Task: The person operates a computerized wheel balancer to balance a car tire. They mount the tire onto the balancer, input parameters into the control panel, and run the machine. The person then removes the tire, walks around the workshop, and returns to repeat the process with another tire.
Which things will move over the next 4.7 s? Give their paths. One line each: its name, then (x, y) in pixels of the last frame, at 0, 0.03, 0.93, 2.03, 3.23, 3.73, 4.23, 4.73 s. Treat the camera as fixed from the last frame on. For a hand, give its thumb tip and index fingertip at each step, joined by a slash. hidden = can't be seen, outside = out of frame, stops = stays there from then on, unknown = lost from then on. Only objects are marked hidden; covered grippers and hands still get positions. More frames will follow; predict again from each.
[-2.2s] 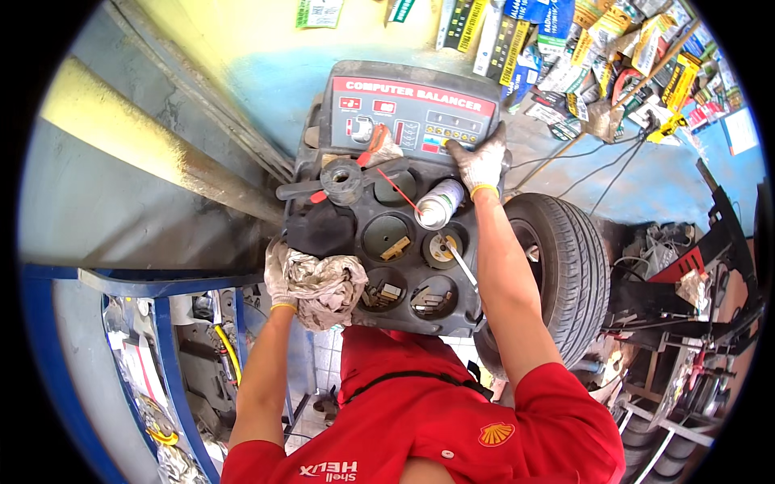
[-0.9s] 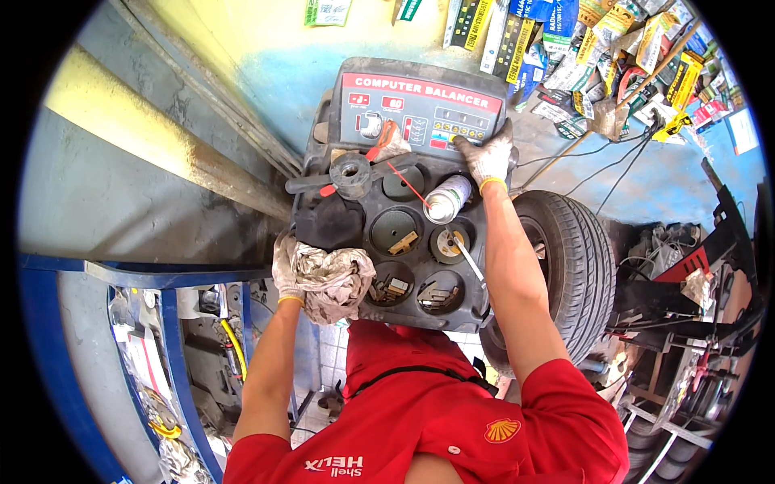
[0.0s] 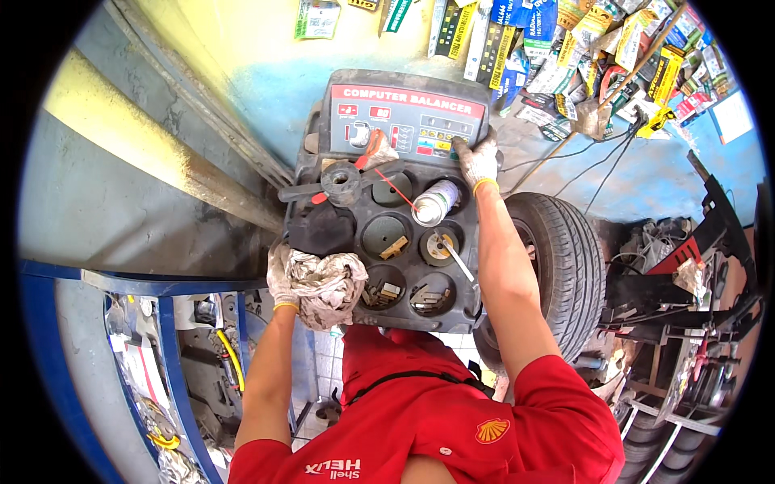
large black rim-width caliper: hidden hidden hidden (290, 235) (321, 239) (271, 189) (417, 219) (585, 399)
left hand: (282, 248)/(283, 240) (283, 248)/(283, 240) (278, 249)/(281, 239) (272, 242)/(282, 239) (311, 215)/(306, 223) (274, 212)/(273, 201) (336, 330)/(309, 267) (526, 425)/(556, 399)
right hand: (457, 140)/(491, 127) (457, 140)/(491, 127) (455, 139)/(488, 125) (495, 230)/(498, 219) (498, 364)/(499, 357) (490, 373)/(493, 366) (512, 384)/(541, 345) (591, 418)/(597, 406)

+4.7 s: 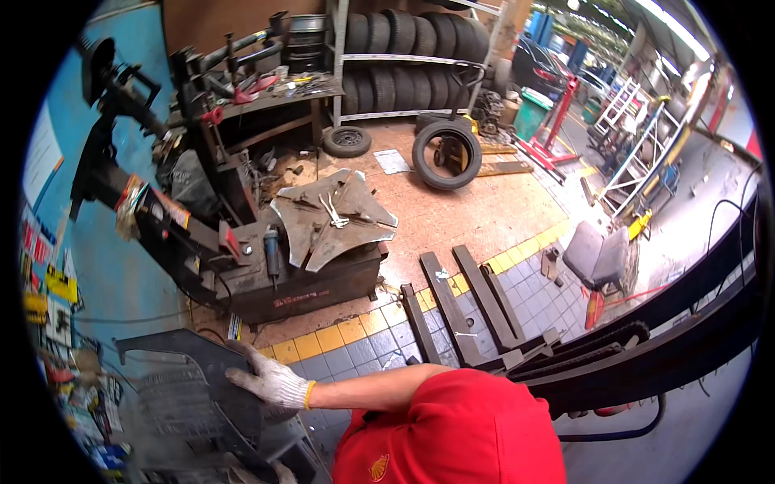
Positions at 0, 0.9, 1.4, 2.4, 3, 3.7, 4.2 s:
large black rim-width caliper: (218, 399) (251, 388) (261, 380) (252, 363) (255, 384) (236, 372) (232, 371)
left hand: (268, 460)/(225, 456) (215, 474)/(217, 466) (227, 455)/(226, 449) (225, 442)/(224, 438) (223, 456)/(224, 452) (224, 471)/(234, 470) (225, 475)/(236, 476)
right hand: (231, 375)/(233, 343) (253, 318)/(252, 299) (235, 299)/(233, 286) (229, 292)/(226, 276) (230, 307)/(227, 293) (217, 321)/(215, 312) (210, 319)/(207, 311)

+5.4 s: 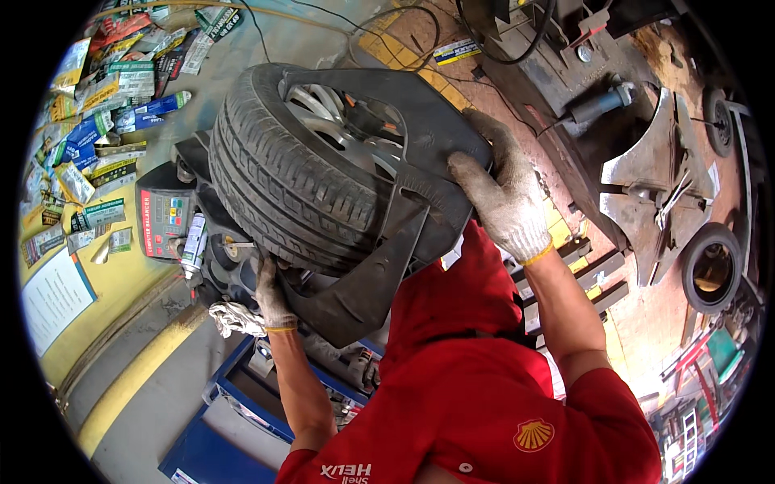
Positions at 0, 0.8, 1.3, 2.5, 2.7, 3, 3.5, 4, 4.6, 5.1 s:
large black rim-width caliper: (409, 215) (378, 349) (234, 393) (235, 278) (241, 266) (239, 270) hidden hidden hidden hidden
left hand: (268, 258)/(280, 263) (268, 300)/(265, 277) (273, 399)/(230, 382) (226, 276)/(223, 264) (230, 266)/(229, 255) (223, 265)/(230, 258) (214, 277)/(221, 269) (219, 276)/(228, 273) stops
right hand: (457, 158)/(469, 118) (480, 326)/(518, 268) (194, 396)/(172, 379) (222, 317)/(218, 296) (235, 321)/(232, 302) (223, 312)/(219, 291) (177, 205)/(170, 162) (176, 195)/(169, 153) (175, 196)/(168, 162) (176, 195)/(169, 162)

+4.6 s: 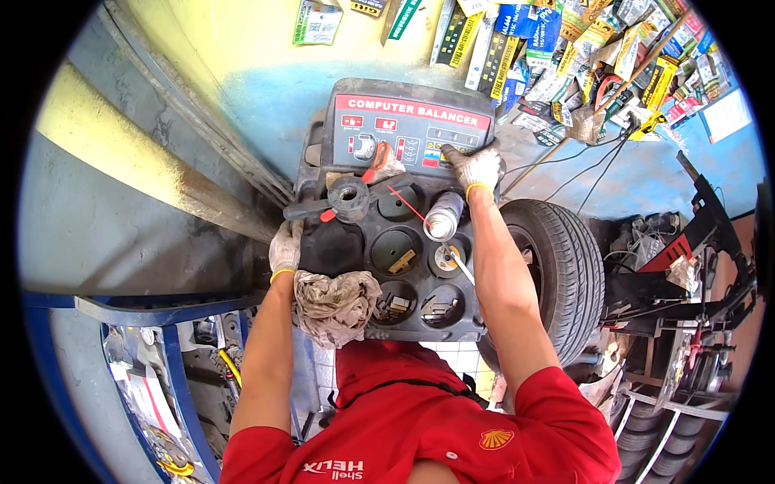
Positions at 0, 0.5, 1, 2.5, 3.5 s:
left hand: (298, 220)/(293, 223) (297, 219)/(292, 223) (297, 218)/(293, 223) (297, 217)/(291, 220) (281, 202)/(290, 207)
right hand: (447, 149)/(491, 142) (445, 149)/(490, 143) (444, 150)/(495, 140) (454, 150)/(492, 142) (480, 313)/(483, 312)

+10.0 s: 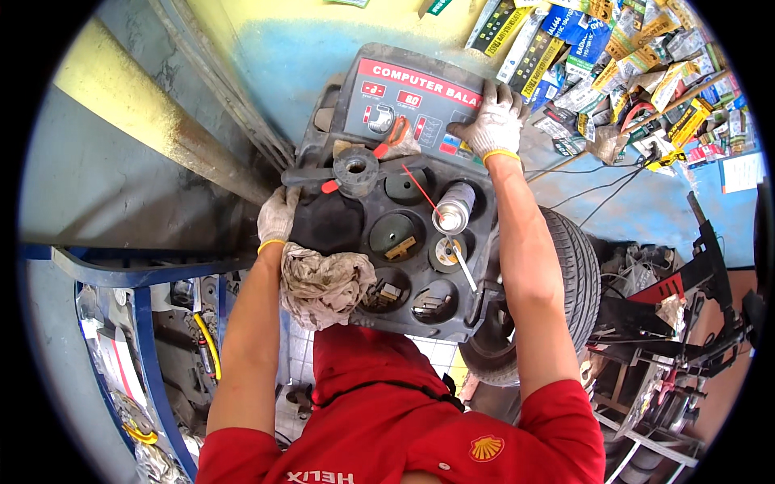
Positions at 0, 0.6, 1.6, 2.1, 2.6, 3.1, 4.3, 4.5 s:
car wheel with black tire: (545, 296) (545, 296) (545, 296) (545, 296) (545, 296) (545, 296) (530, 302) (524, 297)
left hand: (295, 187)/(286, 191) (294, 186)/(287, 190) (294, 186)/(286, 190) (294, 185)/(287, 190) (294, 185)/(288, 191) (294, 185)/(287, 191) (280, 177)/(279, 182) (276, 170)/(282, 176)
right hand: (456, 126)/(489, 80) (455, 127)/(487, 80) (456, 127)/(488, 80) (455, 126)/(486, 81) (455, 126)/(486, 80) (458, 129)/(486, 81) (582, 352)/(577, 349) (548, 376)/(535, 362)

